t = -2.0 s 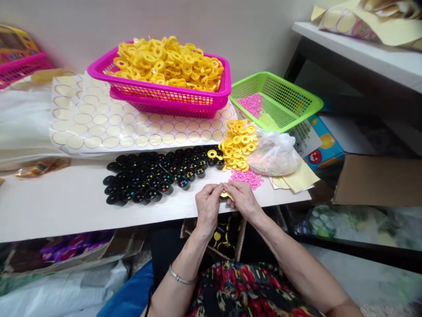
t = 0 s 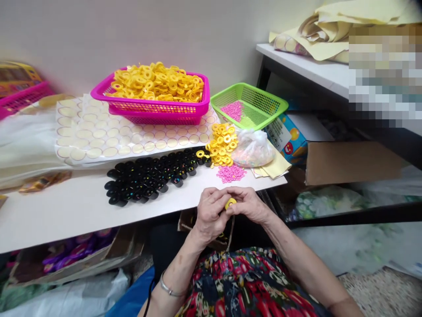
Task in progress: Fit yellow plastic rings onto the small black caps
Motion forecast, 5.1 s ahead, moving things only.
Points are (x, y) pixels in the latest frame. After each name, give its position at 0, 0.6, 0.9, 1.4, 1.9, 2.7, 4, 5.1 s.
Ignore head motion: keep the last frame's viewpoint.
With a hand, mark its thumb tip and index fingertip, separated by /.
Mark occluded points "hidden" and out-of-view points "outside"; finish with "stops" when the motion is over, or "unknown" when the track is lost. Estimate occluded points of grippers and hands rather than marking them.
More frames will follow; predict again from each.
black cap with yellow base: (231, 205) (220, 202) (214, 198) (217, 202) (213, 202) (218, 210) (223, 213) (224, 213)
left hand: (233, 208)/(235, 199) (226, 207)/(224, 198) (219, 201)/(218, 193) (221, 204)/(221, 198) (209, 207)/(215, 195) (220, 219)/(222, 209) (231, 224)/(226, 205) (232, 225)/(224, 202)
right hand: (228, 213)/(220, 195) (219, 210)/(214, 194) (208, 205)/(206, 195) (214, 207)/(211, 194) (218, 211)/(217, 195) (229, 218)/(216, 203) (225, 230)/(220, 206) (221, 210)/(223, 209)

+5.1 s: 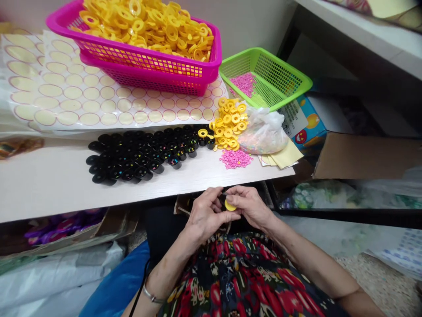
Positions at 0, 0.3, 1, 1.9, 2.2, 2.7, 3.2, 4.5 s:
black cap with yellow base: (229, 203) (232, 198) (223, 183) (202, 155) (201, 154) (200, 152) (203, 153) hidden
yellow plastic ring: (202, 133) (202, 133) (202, 133) (202, 133) (202, 133) (202, 133) (204, 135) (240, 165)
left hand: (237, 216)/(229, 190) (238, 208)/(236, 194) (220, 188)/(224, 179) (205, 159)/(205, 162) (205, 158)/(204, 160) (204, 156)/(203, 156) (207, 154)/(204, 153) (211, 149)/(209, 142)
right hand: (227, 200)/(227, 198) (234, 189)/(228, 201) (224, 188)/(217, 177) (205, 140)/(207, 139) (207, 137)/(208, 138) (214, 135)/(213, 136) (209, 133)/(206, 134) (238, 160)/(240, 159)

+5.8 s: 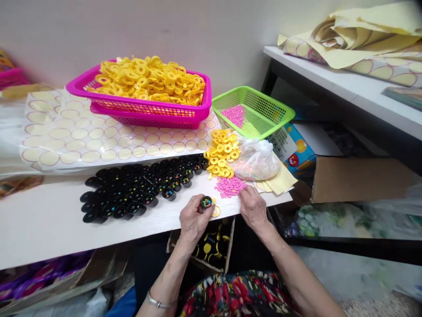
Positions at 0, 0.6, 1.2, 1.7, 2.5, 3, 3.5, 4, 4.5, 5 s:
yellow plastic ring: (216, 210) (216, 210) (216, 210) (213, 212) (210, 215) (230, 221) (208, 219) (202, 201) stops
left hand: (211, 206)/(206, 199) (212, 206)/(207, 197) (210, 208)/(210, 205) (209, 209)/(210, 206) (211, 204)/(206, 199) (202, 212)/(198, 200) (211, 217)/(210, 214) (195, 200)/(196, 200) (203, 198)/(205, 199) (203, 199)/(205, 197)
right hand: (244, 195)/(240, 200) (245, 195)/(243, 200) (211, 200)/(211, 206) (213, 203)/(210, 207) (214, 220)/(212, 219) (233, 215)/(229, 219) (209, 225)/(208, 220) (203, 206)/(206, 204) (204, 205)/(205, 207) (204, 206)/(203, 207)

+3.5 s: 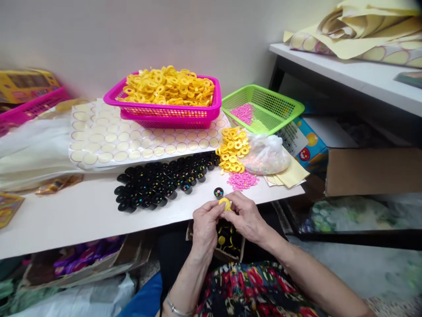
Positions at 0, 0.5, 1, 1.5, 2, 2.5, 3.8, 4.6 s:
yellow plastic ring: (224, 204) (217, 190) (218, 191) (218, 191) (218, 193) (219, 193) (220, 196) (232, 217)
black cap with yellow base: (219, 193) (219, 193) (219, 197) (219, 197) (219, 199) (219, 199) (220, 202) (229, 221)
small pink pin: (219, 191) (219, 191) (219, 192) (219, 192) (219, 193) (220, 192) (220, 195) (230, 213)
left hand: (226, 204)/(225, 203) (210, 191)/(211, 191) (217, 189)/(219, 190) (217, 189)/(219, 189) (218, 188)/(219, 188) (218, 187)/(220, 190) (221, 186)/(220, 195) (235, 224)/(231, 210)
right hand: (225, 211)/(223, 208) (218, 196)/(220, 194) (218, 196)/(220, 197) (219, 196)/(218, 197) (218, 189)/(216, 196) (221, 188)/(218, 191) (220, 187)/(222, 194) (247, 232)/(233, 208)

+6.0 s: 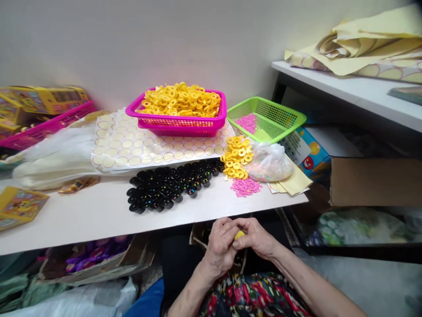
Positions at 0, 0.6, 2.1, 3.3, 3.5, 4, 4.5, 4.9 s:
black cap with yellow base: (239, 236) (228, 235) hidden hidden hidden hidden hidden hidden
left hand: (243, 242)/(245, 235) (221, 245)/(229, 236) (235, 201)/(230, 196) stops
right hand: (236, 247)/(228, 231) (223, 246)/(226, 236) (240, 196)/(240, 199) (239, 195)/(236, 198) (231, 194)/(230, 199) (231, 195)/(229, 199) (239, 187)/(236, 187) (237, 178)/(239, 177)

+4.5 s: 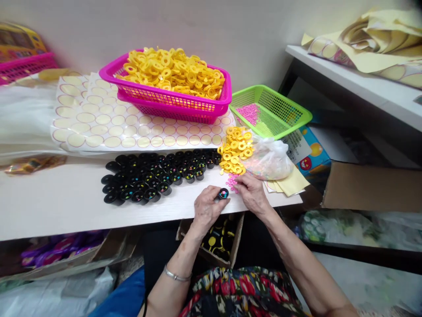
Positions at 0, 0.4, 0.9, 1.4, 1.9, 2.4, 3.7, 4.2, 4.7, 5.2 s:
black cap with yellow base: (223, 194) (224, 193) (225, 195) (225, 195) (225, 195) (225, 196) (226, 198) (226, 201) (227, 198) (248, 206)
yellow plastic ring: hidden hidden hidden (224, 206) (225, 194) (224, 191) (224, 195) (225, 195) (225, 193) (242, 199)
small pink pin: (224, 193) (224, 193) (224, 193) (224, 193) (224, 193) (224, 191) (224, 192) (225, 193) (225, 191) (243, 198)
left hand: (227, 199)/(225, 195) (226, 200)/(223, 195) (228, 201)/(219, 185) (227, 206)/(225, 205) (216, 192)/(214, 191) (223, 188)/(224, 188) (224, 186)/(222, 189) (228, 185)/(225, 193) (224, 186)/(223, 193) (245, 207)/(242, 197)
right hand: (236, 184)/(232, 183) (234, 174)/(236, 173) (240, 170)/(238, 174) (229, 219)/(227, 203) (223, 199)/(226, 198) (223, 196)/(225, 198) (223, 186)/(223, 192) (224, 184)/(223, 191) (225, 184)/(224, 192) (260, 203)/(246, 193)

